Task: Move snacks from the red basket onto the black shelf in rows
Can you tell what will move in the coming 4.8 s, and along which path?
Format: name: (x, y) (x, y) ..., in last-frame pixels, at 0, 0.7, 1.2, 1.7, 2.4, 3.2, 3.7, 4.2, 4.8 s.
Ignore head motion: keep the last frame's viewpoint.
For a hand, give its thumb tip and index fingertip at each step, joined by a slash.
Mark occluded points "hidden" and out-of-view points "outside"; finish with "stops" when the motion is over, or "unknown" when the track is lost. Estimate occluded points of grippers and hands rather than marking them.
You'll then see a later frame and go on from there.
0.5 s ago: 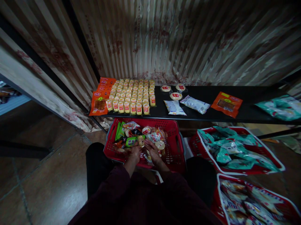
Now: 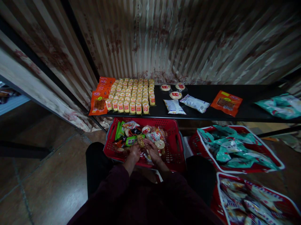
small yellow wrapped cake with red label: (141, 144) (141, 139) (144, 140) (146, 138) (155, 123) (157, 108) (156, 105) (154, 103) (153, 102)
left hand: (140, 145)/(140, 141) (141, 144)/(139, 139) (143, 144)/(142, 139) (146, 143)/(144, 139) (154, 128)/(152, 127) (153, 115)/(155, 112) (155, 114)/(157, 109) stops
right hand: (145, 144)/(143, 140) (142, 146)/(141, 141) (144, 143)/(143, 141) (148, 141)/(147, 139) (157, 127)/(157, 124) (159, 111)/(159, 110) (158, 108)/(158, 106) (157, 108)/(156, 106) (157, 107)/(157, 103)

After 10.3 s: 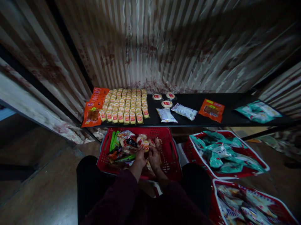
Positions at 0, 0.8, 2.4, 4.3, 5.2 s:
small yellow wrapped cake with red label: (146, 146) (146, 141) (146, 140) (143, 140) (146, 139)
right hand: (151, 151)/(148, 147) (151, 146)/(149, 142) (152, 144)/(150, 140) (143, 144)/(143, 142) (149, 142)/(148, 141)

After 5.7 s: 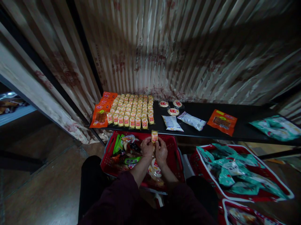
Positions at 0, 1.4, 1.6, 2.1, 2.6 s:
small yellow wrapped cake with red label: (154, 136) (153, 122) stops
right hand: (157, 142)/(156, 139) (154, 125)/(154, 122) (154, 124)/(154, 122) (153, 122)/(153, 119) (153, 122)/(154, 119)

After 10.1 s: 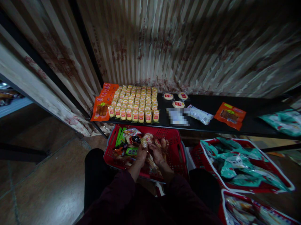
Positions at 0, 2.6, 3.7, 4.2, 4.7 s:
small yellow wrapped cake with red label: (144, 144) (157, 136) (160, 117) stops
left hand: (147, 147)/(145, 143) (155, 140)/(155, 135) (157, 128)/(158, 119) stops
right hand: (149, 146)/(148, 144) (157, 139)/(156, 136) (160, 120)/(159, 118) (159, 119)/(158, 117) (159, 120)/(161, 113)

